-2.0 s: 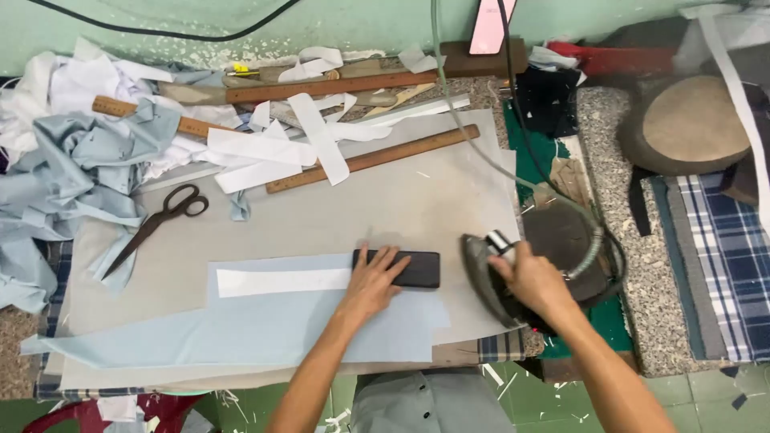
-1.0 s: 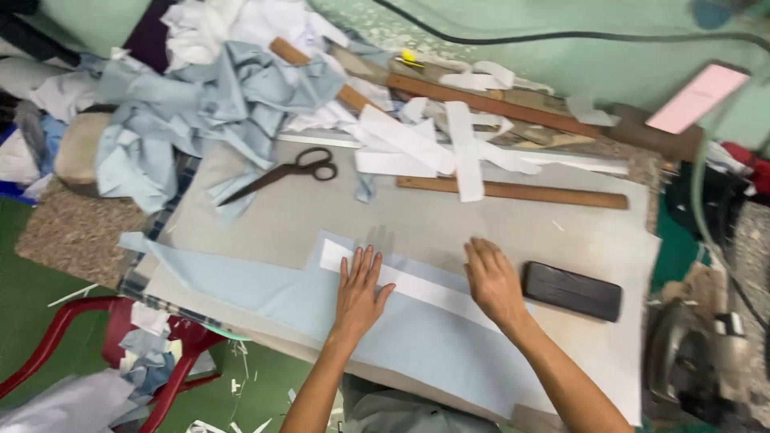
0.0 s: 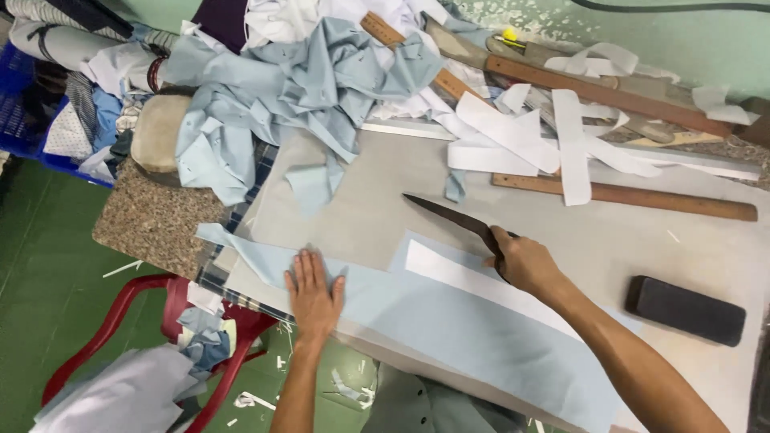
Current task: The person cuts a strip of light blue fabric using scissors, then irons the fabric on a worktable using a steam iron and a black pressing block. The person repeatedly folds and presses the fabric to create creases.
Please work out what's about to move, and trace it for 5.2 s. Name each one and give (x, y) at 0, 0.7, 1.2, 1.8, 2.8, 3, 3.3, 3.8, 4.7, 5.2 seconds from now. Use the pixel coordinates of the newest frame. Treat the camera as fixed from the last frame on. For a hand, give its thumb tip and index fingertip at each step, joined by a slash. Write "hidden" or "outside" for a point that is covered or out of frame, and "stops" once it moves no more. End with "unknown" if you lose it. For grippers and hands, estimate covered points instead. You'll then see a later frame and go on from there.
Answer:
large black tailor scissors: (481, 230) (743, 409) (714, 405) (699, 399) (666, 384) (660, 377) (629, 362) (608, 350) (562, 330) (547, 321)
left hand: (343, 279)/(315, 256) (590, 388)/(544, 363) (605, 381)/(561, 369) (598, 378)/(560, 367) (598, 380)/(559, 369) (571, 368)/(526, 350) (559, 363)/(511, 338) (559, 363)/(512, 339) (522, 346)/(477, 326) (522, 346)/(479, 327)
right hand: (487, 263)/(493, 232) outside/(751, 429) (763, 431)/(736, 431) (746, 427)/(720, 426) (706, 413)/(693, 412) (706, 404)/(683, 405) (675, 389)/(653, 389) (651, 376)/(636, 379) (603, 353)/(596, 358) (588, 342)/(581, 349)

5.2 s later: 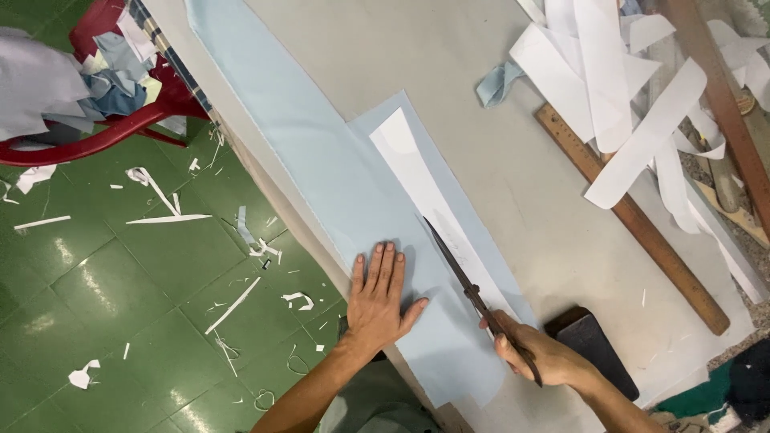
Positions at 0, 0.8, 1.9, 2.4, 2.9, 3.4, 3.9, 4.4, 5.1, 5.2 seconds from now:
large black tailor scissors: (473, 292) (449, 254) (425, 212) (405, 192) (411, 213) (359, 230) (311, 153) (323, 144) (372, 313) (381, 331)
left hand: (427, 298)/(401, 253) (427, 297)/(401, 253) (424, 296)/(402, 254) (400, 319)/(394, 279) unknown
right hand: (493, 336)/(478, 336) (467, 294)/(457, 298) (441, 245)/(435, 254) (417, 226)/(423, 242) (428, 241)/(430, 268) (358, 265)/(335, 275) (274, 174)/(256, 185) (286, 160)/(272, 164) (333, 340)/(325, 318) (343, 361)/(336, 335)

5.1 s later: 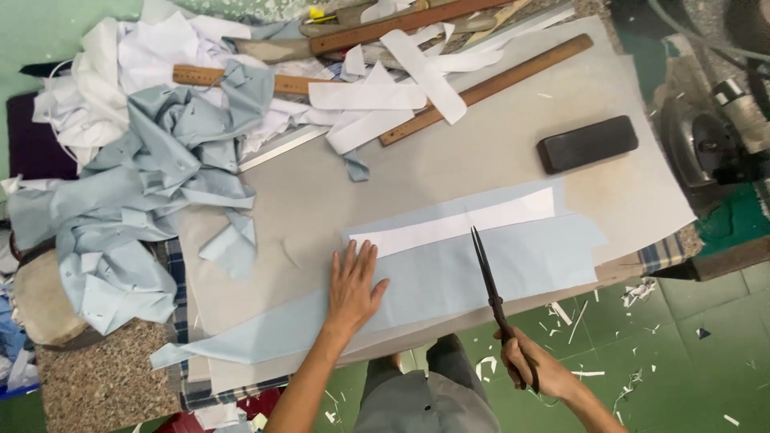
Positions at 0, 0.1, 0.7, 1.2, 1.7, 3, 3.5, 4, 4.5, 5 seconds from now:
large black tailor scissors: (496, 302) (513, 300) (481, 294) (470, 278) (468, 262) (569, 214) (595, 198) (592, 216) (594, 222) (604, 249)
light blue fabric strip with white interfacing: (455, 221) (449, 221) (362, 231) (356, 233) (356, 233) (374, 225) (434, 234) (394, 230) (385, 230) (406, 248)
left hand: (384, 279)/(370, 246) (375, 274)/(356, 240) (420, 253)/(413, 230) (436, 224)/(442, 218) (438, 223)/(443, 219) (442, 203)/(431, 211) (397, 242)/(376, 251) (481, 228)/(452, 214) (485, 233)/(498, 224) (543, 278)/(508, 259)
right hand: (506, 340)/(490, 341) (526, 338)/(508, 337) (505, 319)/(485, 337) (482, 306)/(457, 313) (468, 289)/(457, 302) (573, 248)/(562, 255) (617, 230)/(604, 236) (619, 246)/(606, 245) (627, 254)/(611, 250) (650, 273)/(625, 266)

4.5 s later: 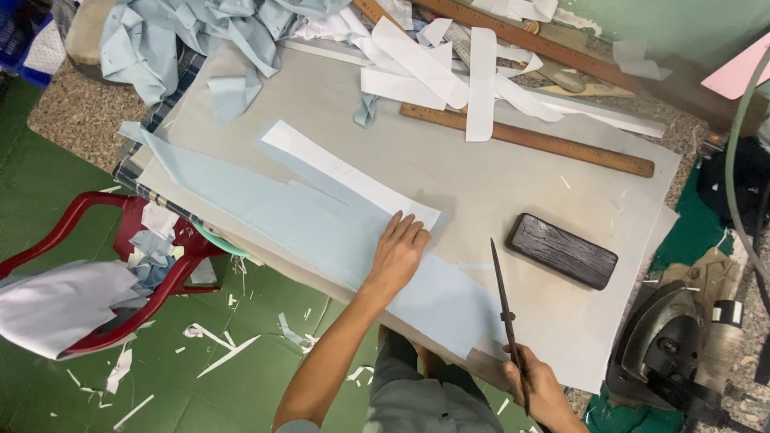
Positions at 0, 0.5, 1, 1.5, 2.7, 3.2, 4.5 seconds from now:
large black tailor scissors: (508, 318) (496, 345) (458, 347) (454, 342) (430, 315) (417, 296) (363, 228)
light blue fabric strip with white interfacing: (346, 178) (352, 207) (347, 202) stops
left hand: (407, 241)/(421, 242) (419, 315)/(407, 276) (399, 301)/(395, 296) (397, 302)/(394, 296) (401, 290)/(397, 290) (400, 291)/(397, 292) (396, 285)/(395, 288)
right hand: (504, 361)/(502, 352) (507, 392)/(502, 375) (481, 386)/(473, 375) (471, 375)/(464, 367) (444, 352)/(442, 359) (430, 326)/(432, 338) (372, 246)/(385, 264)

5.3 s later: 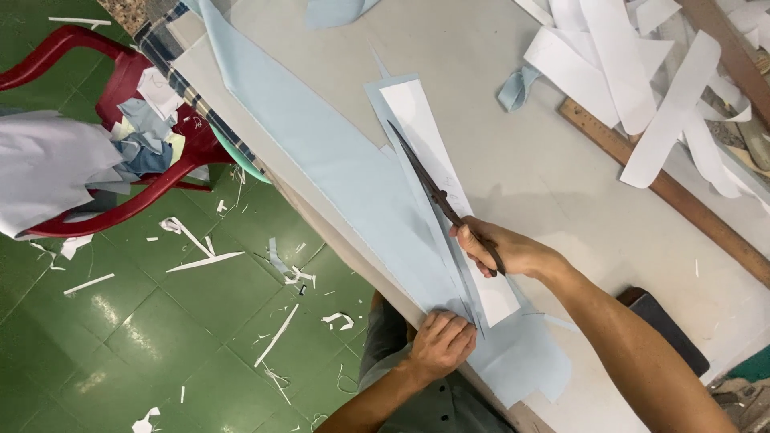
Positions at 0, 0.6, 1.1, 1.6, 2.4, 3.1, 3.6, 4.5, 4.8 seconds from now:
steam iron: (740, 415) (740, 415) (740, 415) (740, 415) (740, 415) (740, 415) (740, 415) (740, 415) outside
black pressing block: (668, 331) (668, 331) (668, 331) (668, 331) (668, 331) (668, 331) (665, 351) (678, 355) (669, 358)
large black tailor scissors: (439, 197) (421, 172) (407, 160) (544, 189) (516, 121) (527, 84) stops
light blue fabric strip with white interfacing: (448, 198) (448, 198) (448, 198) (448, 198) (451, 210) (389, 93) (376, 94) (466, 219) (466, 219)
thin light blue fabric offcut: (438, 243) (438, 243) (426, 256) (110, 321) hidden hidden hidden hidden (229, 230)
left hand: (473, 326)/(469, 330) (472, 326)/(468, 331) (470, 331)/(468, 333) (134, 369)/(93, 382) (425, 203)/(446, 174) (368, 89)/(377, 63) (436, 158)/(441, 138) (590, 349)/(635, 331) (632, 365)/(686, 361)
right hand: (457, 228)/(450, 246) (434, 197)/(449, 224) (416, 184)/(435, 212) (538, 240)/(556, 233) (525, 183)/(522, 148) outside (612, 344)/(637, 330) outside outside

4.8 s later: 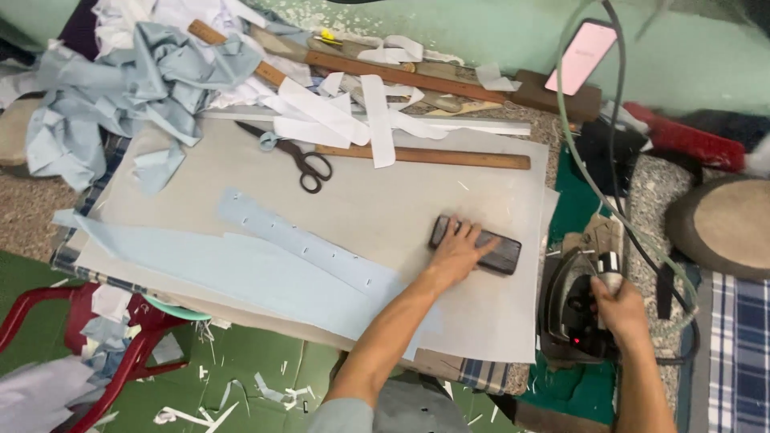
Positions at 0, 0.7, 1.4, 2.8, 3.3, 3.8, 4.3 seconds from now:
steam iron: (584, 301) (434, 270) (244, 217) (230, 208) (215, 197) (225, 209) (207, 199)
black pressing block: (476, 245) (200, 239) (155, 241) (326, 262) (328, 260) (313, 253) (305, 250)
left hand: (476, 268)/(498, 241) (227, 249)/(201, 231) (189, 251)/(161, 239) (358, 280)/(356, 252) (356, 279)/(352, 253) (326, 266)/(344, 248) (320, 261)/(333, 239)
right hand: (596, 283)/(604, 288) (432, 268)/(444, 244) (223, 211)/(246, 203) (205, 205)/(225, 187) (182, 192)/(210, 179) (197, 204)/(220, 190) (176, 194)/(200, 182)

